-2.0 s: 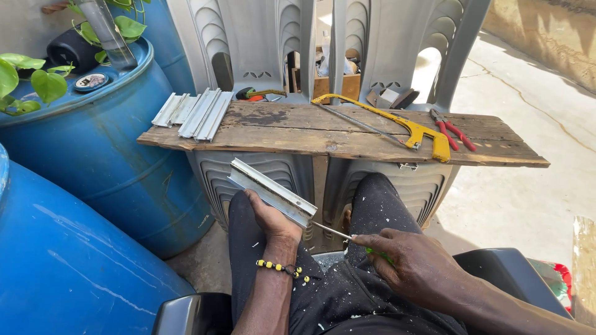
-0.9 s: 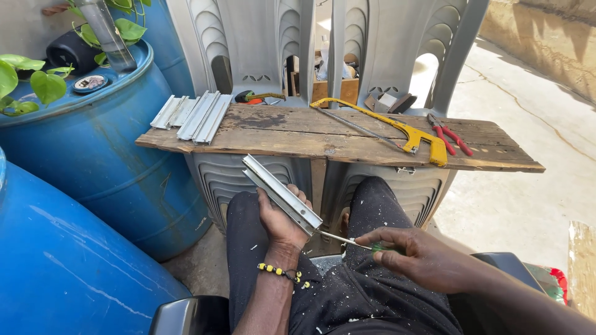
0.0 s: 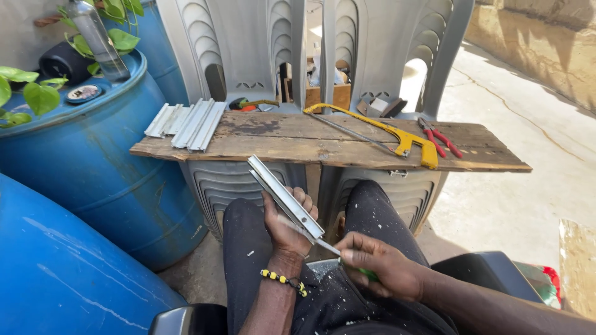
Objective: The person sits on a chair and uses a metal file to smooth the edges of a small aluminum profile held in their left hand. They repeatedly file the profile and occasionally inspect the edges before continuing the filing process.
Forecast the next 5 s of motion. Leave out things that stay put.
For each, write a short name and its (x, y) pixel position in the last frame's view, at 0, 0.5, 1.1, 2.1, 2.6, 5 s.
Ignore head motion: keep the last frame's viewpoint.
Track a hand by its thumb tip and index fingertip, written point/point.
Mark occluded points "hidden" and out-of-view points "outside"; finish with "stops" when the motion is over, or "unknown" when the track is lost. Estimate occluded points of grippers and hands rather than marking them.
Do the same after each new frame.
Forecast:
green-handled screwdriver: (346, 258) (367, 221) (351, 235) (367, 216) (367, 221) (392, 206)
aluminum profile piece: (285, 198) (305, 177) (284, 190) (307, 214) (345, 206) hidden
left hand: (263, 190)/(290, 198) (301, 190)/(292, 180) (267, 189)/(273, 177) (288, 193)/(292, 191) (342, 192)/(327, 179) (349, 155)/(367, 167)
right hand: (345, 255)/(341, 258) (364, 229)/(364, 225) (354, 246)/(347, 232) (365, 236)/(362, 235) (350, 238)/(365, 241) (388, 223)/(389, 201)

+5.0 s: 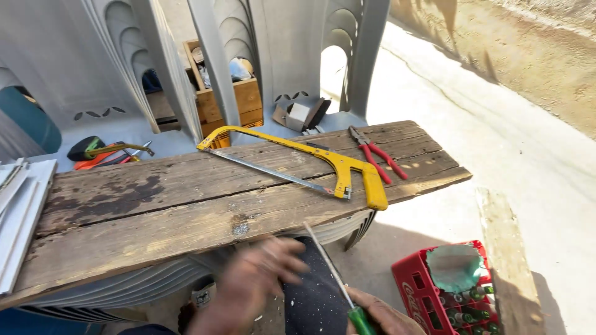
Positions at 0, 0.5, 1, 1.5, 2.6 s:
green-handled screwdriver: (346, 298) (239, 285) (213, 270) (201, 250) (181, 270)
weathered wooden plank: (233, 200) (233, 200) (235, 195) (232, 182) (224, 181)
left hand: (275, 243)/(303, 249) (227, 245)/(250, 246) (217, 235)/(235, 250) (206, 215)/(224, 228) (183, 252)/(184, 244)
right hand: (348, 333)/(341, 286) (381, 221)/(376, 226) (388, 201)/(378, 194) (376, 191)/(370, 186) (363, 203)/(363, 186)

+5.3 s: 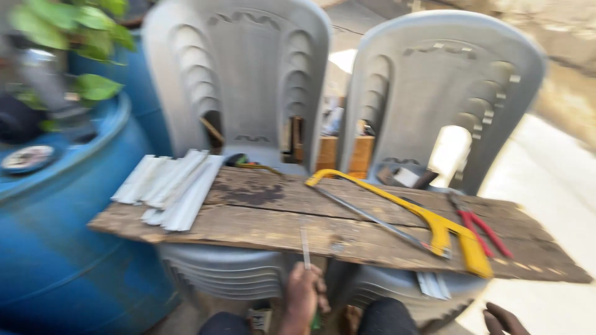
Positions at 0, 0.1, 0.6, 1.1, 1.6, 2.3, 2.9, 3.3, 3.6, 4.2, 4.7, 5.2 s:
green-handled screwdriver: (308, 272) (311, 270) (307, 265) (308, 266) (315, 269) (315, 272) (340, 294) (421, 314) (420, 319) (397, 309) outside outside
aluminum profile piece: hidden hidden hidden hidden hidden (504, 334) outside outside outside outside outside outside
left hand: (315, 274)/(318, 273) (319, 271)/(322, 274) (316, 260)/(322, 270) (315, 253)/(324, 264) (318, 252)/(332, 266) (321, 255)/(329, 262) (356, 285)/(363, 294) (431, 320)/(425, 322) (435, 322)/outside (413, 304)/(427, 316) outside outside
right hand: (487, 315)/(487, 304) (492, 312)/(492, 292) (449, 284)/(466, 272) (443, 265)/(457, 251) (456, 279)/(479, 260) outside outside outside outside outside outside outside

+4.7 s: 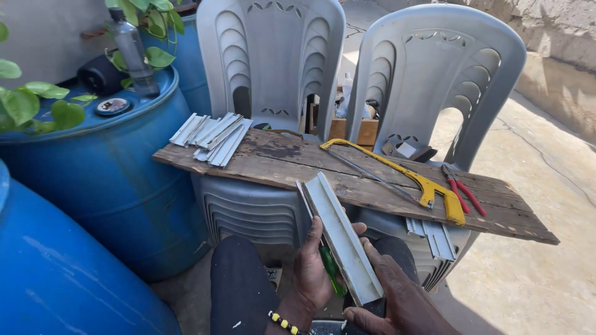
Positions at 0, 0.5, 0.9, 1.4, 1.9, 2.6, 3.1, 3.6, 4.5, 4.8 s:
green-handled screwdriver: (322, 244) (285, 251) (287, 265) (362, 276) (370, 329) (341, 331) (335, 334) (316, 330) (319, 328) (312, 325)
aluminum profile piece: (341, 237) (312, 266) (315, 277) (263, 262) (260, 264) (265, 261) (262, 263) (256, 263) (257, 259) (268, 266)
left hand: (313, 216)/(347, 212) (288, 245)/(320, 242) (296, 252)/(307, 252) (260, 250)/(266, 238) (256, 250)/(264, 247) (266, 248)/(271, 246) (261, 250)/(266, 247) (255, 254)/(259, 252) (229, 251)/(259, 248) (236, 253)/(269, 252)
right hand: (348, 309)/(366, 235) (322, 312)/(315, 267) (321, 315)/(309, 275) (375, 296)/(397, 306) outside/(394, 332) outside/(338, 325) outside/(332, 328) outside/(318, 326) outside/(319, 322) outside/(310, 312)

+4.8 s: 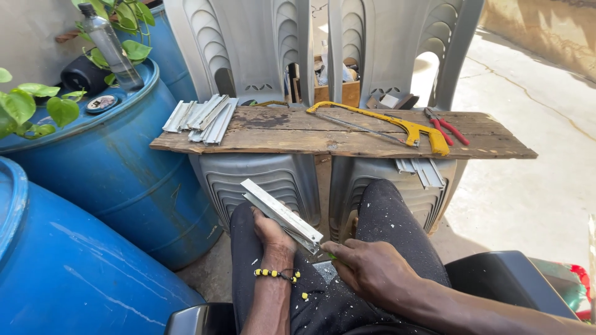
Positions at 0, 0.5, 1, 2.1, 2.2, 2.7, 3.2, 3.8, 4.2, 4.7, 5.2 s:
green-handled screwdriver: (326, 253) (326, 253) (327, 252) (344, 256) (332, 250) (337, 265) (342, 255) (322, 260) (312, 250) (354, 254) (339, 258)
aluminum profile piece: (282, 216) (278, 215) (282, 213) (269, 216) (286, 216) (272, 218) (277, 215) (276, 218) (285, 220) (260, 216) (261, 218)
left hand: (250, 207)/(281, 203) (252, 207)/(275, 202) (249, 207)/(278, 203) (234, 222)/(244, 223) (244, 218)/(254, 216) (236, 209)/(270, 202) (233, 206)/(271, 199) (237, 204)/(266, 203) (245, 204)/(278, 204) (226, 216)/(256, 207) (235, 208)/(253, 209)
right hand: (335, 262)/(323, 244) (327, 267)/(320, 247) (332, 265)/(332, 251) (347, 267)/(358, 261) (336, 262)/(346, 257) (341, 274)/(351, 268) (348, 272)/(344, 248) (337, 287)/(330, 260) (325, 270)/(321, 253) (367, 269)/(371, 264) (348, 273)/(347, 261)

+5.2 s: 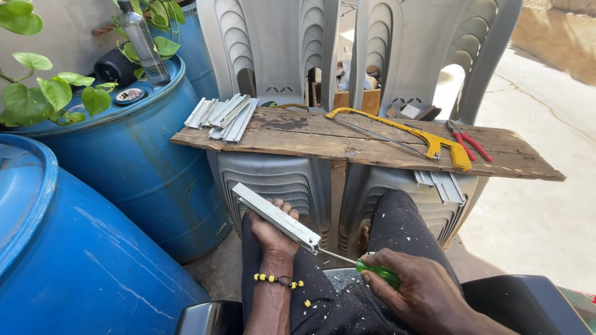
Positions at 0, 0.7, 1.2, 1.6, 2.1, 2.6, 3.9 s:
green-handled screwdriver: (356, 263) (348, 255) (355, 255) (342, 251) (364, 265) (374, 263) (482, 160)
aluminum profile piece: (277, 217) (298, 218) (299, 212) (303, 206) (289, 211) (277, 213) (406, 217)
left hand: (251, 205)/(270, 207) (258, 208)/(291, 202) (261, 209)/(297, 202) (274, 201)/(307, 200) (253, 208)/(287, 202) (249, 207)/(280, 202) (378, 243)/(373, 223)
right hand: (365, 279)/(364, 267) (355, 266)/(356, 256) (357, 272)/(362, 260) (348, 270)/(356, 258) (373, 287)/(384, 285) (386, 271)/(392, 280) (485, 172)/(467, 182)

